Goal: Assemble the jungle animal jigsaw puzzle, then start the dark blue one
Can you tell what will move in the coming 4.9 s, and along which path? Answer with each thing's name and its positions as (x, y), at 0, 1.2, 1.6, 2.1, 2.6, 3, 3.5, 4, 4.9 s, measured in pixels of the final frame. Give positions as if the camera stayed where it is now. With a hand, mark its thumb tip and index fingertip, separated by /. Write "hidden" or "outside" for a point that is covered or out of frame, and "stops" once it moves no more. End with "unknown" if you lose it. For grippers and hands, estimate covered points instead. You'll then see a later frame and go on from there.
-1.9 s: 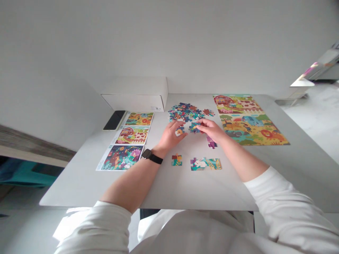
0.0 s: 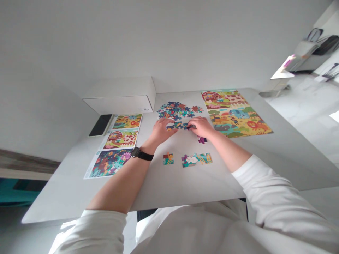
left hand: (176, 130)/(174, 123) (182, 132)/(185, 128) (182, 135)/(186, 130) (183, 136)/(186, 130) (176, 128)/(178, 126) (170, 129)/(173, 127) (171, 129)/(171, 127) (166, 132)/(166, 124) (171, 130)/(173, 125)

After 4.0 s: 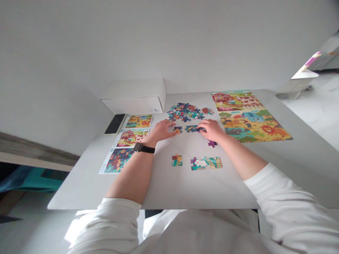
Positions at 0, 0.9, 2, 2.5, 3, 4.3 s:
left hand: (175, 133)/(176, 125) (180, 131)/(182, 126) (180, 132)/(182, 129) (175, 132)/(177, 128) (167, 123)/(170, 122) (169, 123)/(171, 120)
right hand: (201, 130)/(196, 129) (200, 130)/(196, 129) (200, 131)/(197, 129) (200, 130)/(196, 129) (204, 126)/(201, 125) (201, 114)/(203, 112)

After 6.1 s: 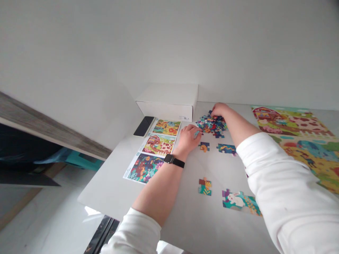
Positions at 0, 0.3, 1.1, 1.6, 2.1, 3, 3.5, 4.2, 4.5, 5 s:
dark blue and purple puzzle piece: hidden (218, 103) (245, 142) (228, 153) (224, 152) (223, 152) (223, 151) (223, 152) (246, 138) (257, 138)
left hand: (199, 133)/(202, 131) (199, 133)/(202, 131) (216, 137)/(218, 133) (220, 159)/(223, 146) (218, 157)/(221, 147) (219, 158)/(220, 146) (217, 155)/(218, 145) (212, 151)/(215, 148) stops

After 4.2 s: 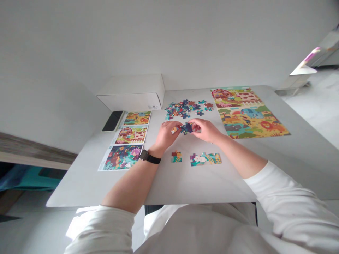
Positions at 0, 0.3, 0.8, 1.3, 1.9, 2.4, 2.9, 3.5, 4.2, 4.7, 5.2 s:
dark blue and purple puzzle piece: (188, 128) (203, 113) (211, 111) (212, 113) (206, 122) (203, 124) (202, 124) (202, 124) (202, 124) (197, 124) (196, 125)
left hand: (179, 129)/(181, 126) (177, 128)/(180, 126) (178, 129)/(180, 127) (179, 131)/(182, 128) (181, 133)/(185, 129) (181, 134)/(185, 129) (183, 134)/(187, 129) (193, 137)/(196, 131) (197, 134)/(200, 129) (194, 132)/(196, 130) (193, 131)/(193, 131)
right hand: (193, 132)/(187, 124) (205, 120)/(203, 110) (212, 118)/(212, 109) (212, 115)/(208, 109) (209, 120)/(205, 117) (206, 122)/(203, 120) (205, 124)/(201, 123) (206, 124)/(201, 123) (206, 124)/(201, 122) (201, 127)/(198, 125) (199, 128)/(196, 126)

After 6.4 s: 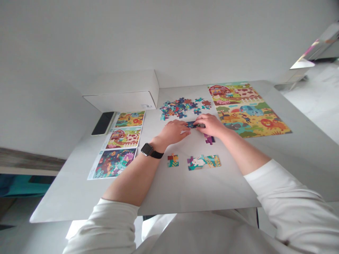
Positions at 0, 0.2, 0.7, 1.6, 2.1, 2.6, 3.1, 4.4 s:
dark blue and purple puzzle piece: (194, 125) (194, 124) (195, 124) (195, 123) (195, 121) (191, 124) (190, 121) (187, 125)
left hand: (189, 132)/(191, 131) (189, 132)/(190, 131) (188, 132)/(190, 131) (188, 132)/(190, 131) (185, 122)/(186, 122) (188, 122)/(187, 123) (187, 120)/(185, 121) (164, 131)/(165, 122)
right hand: (196, 128)/(193, 125) (197, 128)/(194, 119) (197, 128)/(191, 119) (196, 127)/(190, 118) (196, 127)/(189, 112) (193, 130)/(187, 116) (194, 130)/(190, 113) (194, 132)/(192, 125)

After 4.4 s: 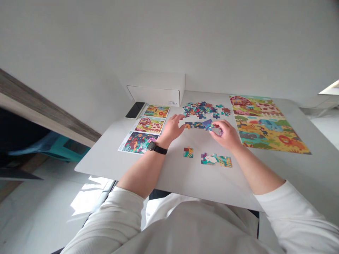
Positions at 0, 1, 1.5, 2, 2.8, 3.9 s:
dark blue and purple puzzle piece: (207, 124) (194, 121) (190, 123) stops
left hand: (184, 126)/(186, 119) (194, 127)/(194, 119) (186, 125)/(191, 123) (186, 127)/(191, 126) (190, 128)/(195, 127) (184, 119)/(189, 115)
right hand: (212, 132)/(211, 125) (199, 127)/(198, 121) (204, 129)/(201, 125) (203, 129)/(199, 127) (207, 130)/(203, 128) (209, 129)/(204, 126)

